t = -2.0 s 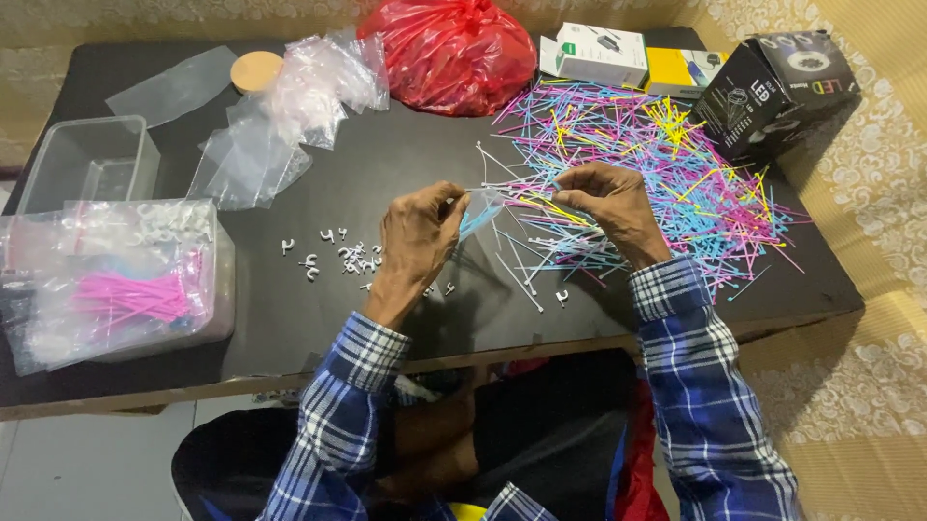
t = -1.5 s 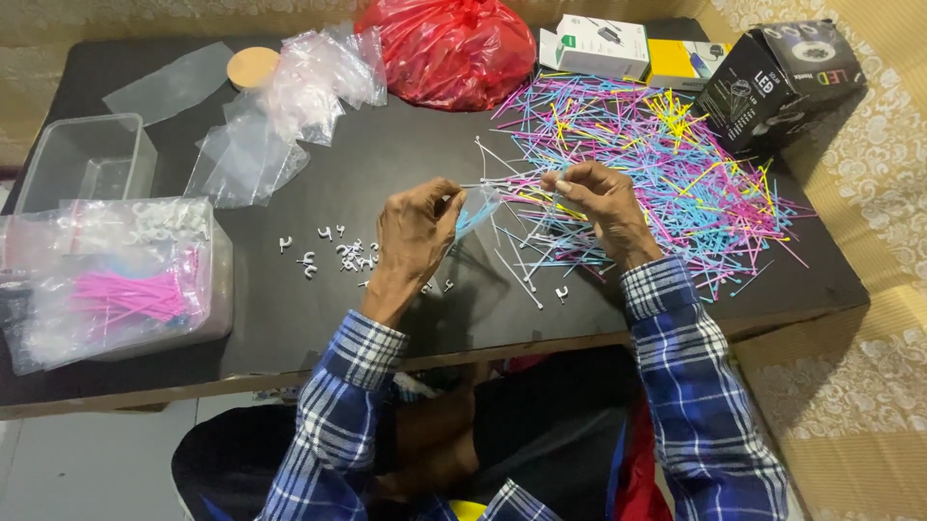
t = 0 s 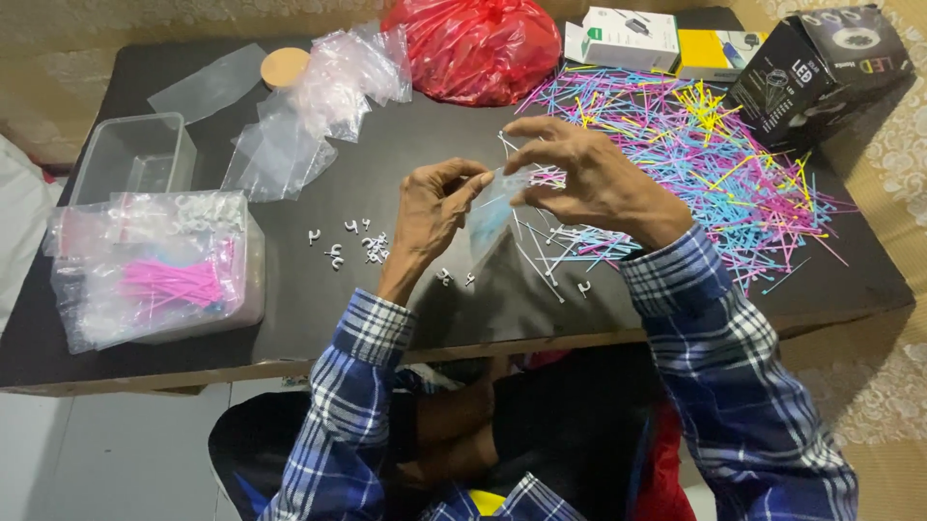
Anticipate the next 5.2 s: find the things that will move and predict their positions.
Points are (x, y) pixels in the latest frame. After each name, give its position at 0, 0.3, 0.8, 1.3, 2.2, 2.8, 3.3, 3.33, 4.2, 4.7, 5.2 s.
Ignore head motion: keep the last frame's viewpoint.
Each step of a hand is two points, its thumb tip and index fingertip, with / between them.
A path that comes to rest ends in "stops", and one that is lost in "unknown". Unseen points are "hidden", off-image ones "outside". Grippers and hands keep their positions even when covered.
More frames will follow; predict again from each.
clear zip bag of blue sticks: (490, 220) (522, 214) (502, 208) (500, 217) (504, 216) (503, 215) (503, 215) (502, 215) (507, 215) (500, 210) (504, 206)
small bunch of blue plastic sticks: hidden hidden hidden hidden (621, 174) (615, 171) (609, 178) (610, 178) (606, 169) (603, 163) (615, 116)
left hand: (489, 178)/(490, 180) (501, 195)/(496, 184) (495, 183)/(496, 179) (494, 194)/(490, 197) (496, 193)/(495, 200) (496, 193)/(493, 201) (495, 192)/(492, 199) (495, 192)/(492, 199) (499, 193)/(497, 199) (495, 188)/(492, 194) (498, 182)/(495, 188)
right hand: (520, 194)/(511, 173) (543, 188)/(532, 186) (604, 185)/(602, 178) (617, 183)/(614, 178) (623, 172)/(631, 158) (616, 168)/(625, 161) (611, 178)/(618, 172) (613, 178)/(620, 173) (583, 180)/(574, 184) (600, 167)/(601, 154) (607, 125)/(620, 120)

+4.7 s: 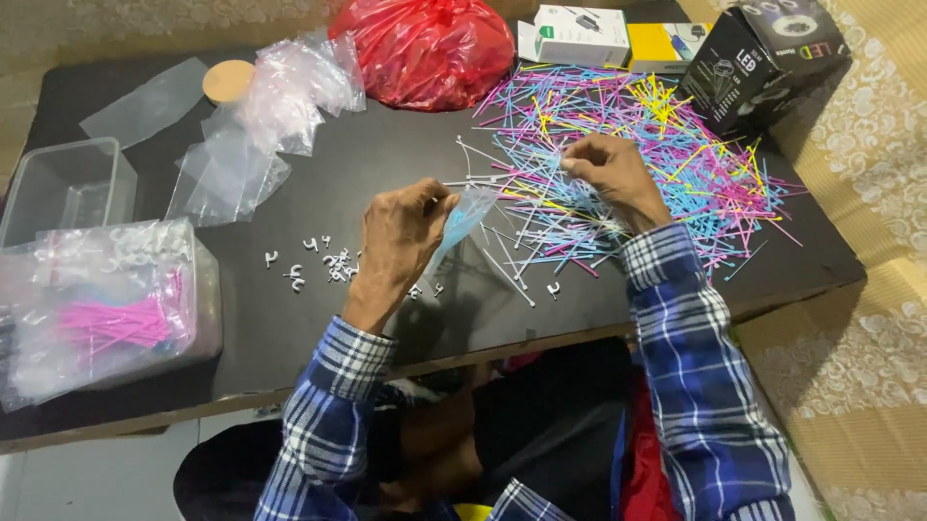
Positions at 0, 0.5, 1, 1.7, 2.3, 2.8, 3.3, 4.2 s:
small bunch of blue plastic sticks: (562, 165) (567, 121) hidden hidden hidden hidden hidden hidden
right hand: (560, 169)/(560, 156) (560, 131)/(572, 125) (497, 188)/(483, 183) (571, 207)/(566, 195) (517, 234)/(525, 224) (495, 232)/(497, 222) (572, 207)/(566, 199) (575, 193)/(575, 185)

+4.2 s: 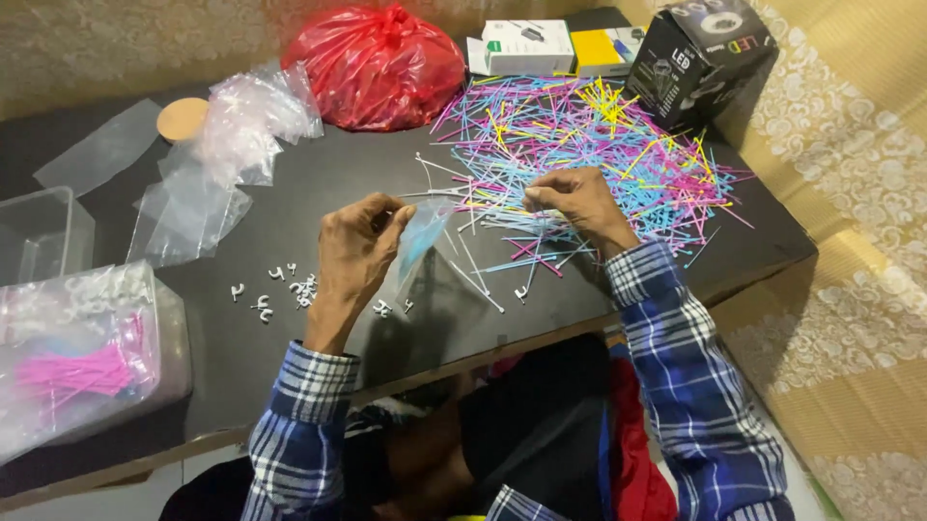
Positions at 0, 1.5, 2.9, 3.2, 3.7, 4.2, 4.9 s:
clear zip bag of blue sticks: (422, 236) (414, 237) (402, 244) (426, 247) (457, 266) (442, 249) (441, 256)
left hand: (410, 212)/(409, 219) (404, 209)/(402, 218) (398, 205)/(399, 211) (414, 217)/(411, 217) (430, 229)/(435, 231) (429, 220)/(450, 222) (423, 217)/(433, 224)
right hand: (527, 194)/(528, 186) (546, 243)/(543, 237) (425, 232)/(423, 222) (453, 230)/(447, 229) (468, 236)/(471, 231) (474, 260)/(461, 246) (477, 255)/(482, 249)

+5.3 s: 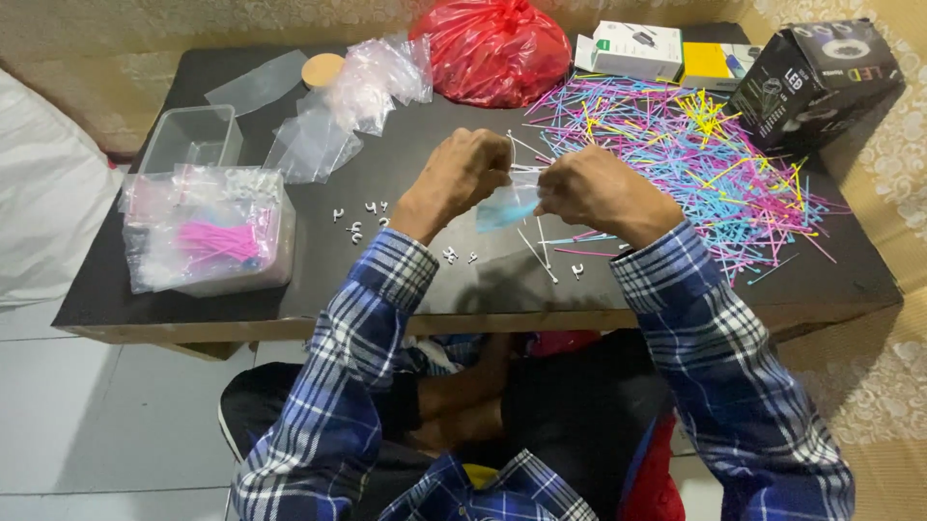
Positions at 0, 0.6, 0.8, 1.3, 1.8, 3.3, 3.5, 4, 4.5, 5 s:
clear zip bag of blue sticks: (508, 203) (515, 170) (511, 166) (518, 183) (504, 195) (502, 183) (499, 179) (498, 180) (488, 180) (469, 183)
left hand: (501, 176)/(507, 176) (515, 180)/(511, 153) (507, 197)/(513, 154) (497, 206)/(513, 169) (493, 212)/(498, 195) (485, 208)/(489, 202) (485, 207)/(489, 200) (481, 211)/(488, 201) (483, 210)/(485, 200) (447, 162)/(448, 161)
right hand: (540, 204)/(543, 204) (541, 179)/(526, 173) (541, 172)/(525, 165) (542, 181)/(539, 173) (520, 177)/(510, 164) (531, 146)/(526, 112) (526, 157)/(522, 129) (518, 157)/(528, 152) (498, 166)/(506, 163) (477, 173)/(486, 158)

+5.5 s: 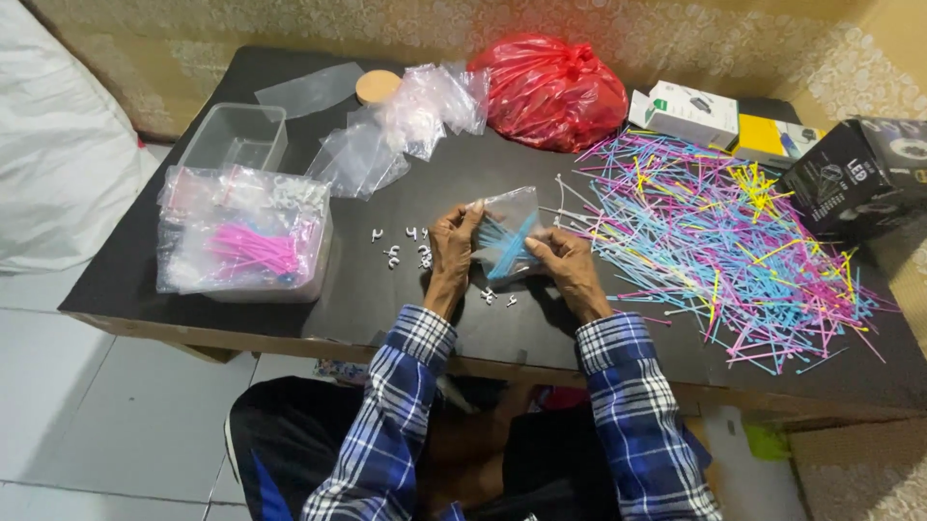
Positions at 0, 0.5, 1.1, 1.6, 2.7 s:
clear zip bag of blue sticks: (507, 236) (501, 231) (506, 228) (515, 227) (269, 230)
left hand: (483, 199)/(486, 209) (480, 207)/(478, 206) (511, 229)/(497, 215) (507, 219)/(499, 216) (266, 240)/(205, 229)
right hand: (523, 241)/(524, 241) (533, 232)/(528, 232) (537, 236)/(535, 232) (545, 237)/(545, 231) (301, 211)/(306, 188)

